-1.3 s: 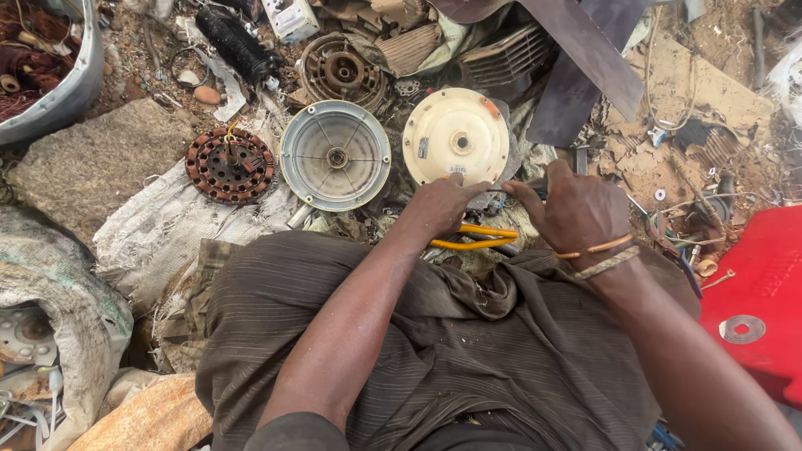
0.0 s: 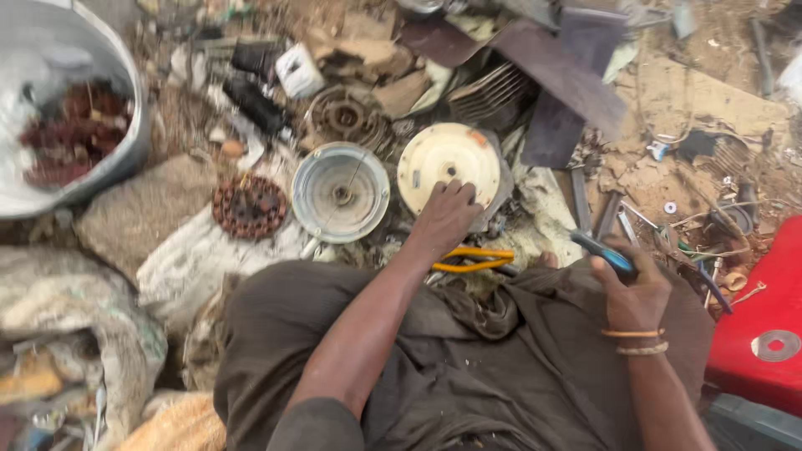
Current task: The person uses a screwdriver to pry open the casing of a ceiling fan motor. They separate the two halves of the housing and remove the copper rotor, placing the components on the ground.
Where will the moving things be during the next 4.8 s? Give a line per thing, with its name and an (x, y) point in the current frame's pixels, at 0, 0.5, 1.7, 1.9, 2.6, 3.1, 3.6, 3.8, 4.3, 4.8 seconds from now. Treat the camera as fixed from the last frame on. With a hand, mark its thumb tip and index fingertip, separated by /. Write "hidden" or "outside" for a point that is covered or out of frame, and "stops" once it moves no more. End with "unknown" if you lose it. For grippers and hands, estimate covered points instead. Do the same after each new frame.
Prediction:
blue-handled screwdriver: (589, 244) (579, 227) (566, 226) stops
left hand: (469, 216)/(475, 214) (469, 229)/(475, 223) (476, 226)/(479, 218) (476, 225)/(479, 218) (472, 224)/(477, 219) (473, 220)/(480, 216) (470, 215)/(479, 211) (471, 217)/(478, 212) (474, 217)/(480, 210) (488, 217)/(476, 211)
right hand: (595, 254)/(609, 237) (588, 240)/(593, 233) (584, 248)/(580, 236) stops

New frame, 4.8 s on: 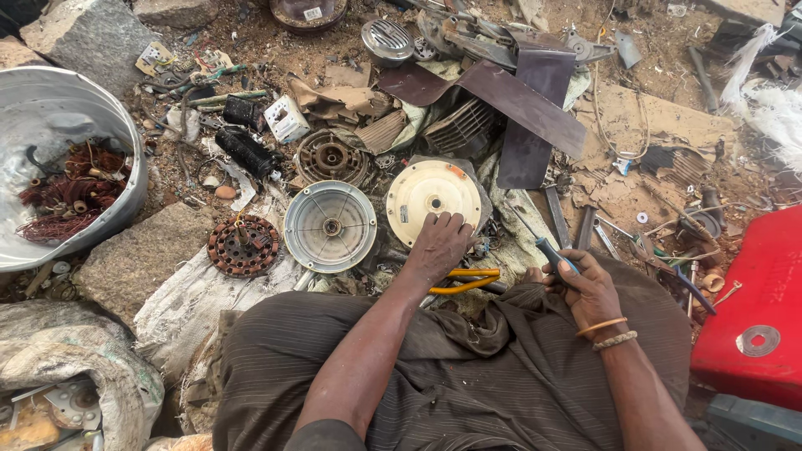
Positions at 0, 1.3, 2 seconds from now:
blue-handled screwdriver: (543, 244) (480, 239) (495, 245)
left hand: (472, 240)/(461, 236) (444, 244)/(464, 244) (457, 224)/(404, 187)
right hand: (561, 260)/(558, 250) (469, 246)/(496, 233) (485, 256)/(502, 256)

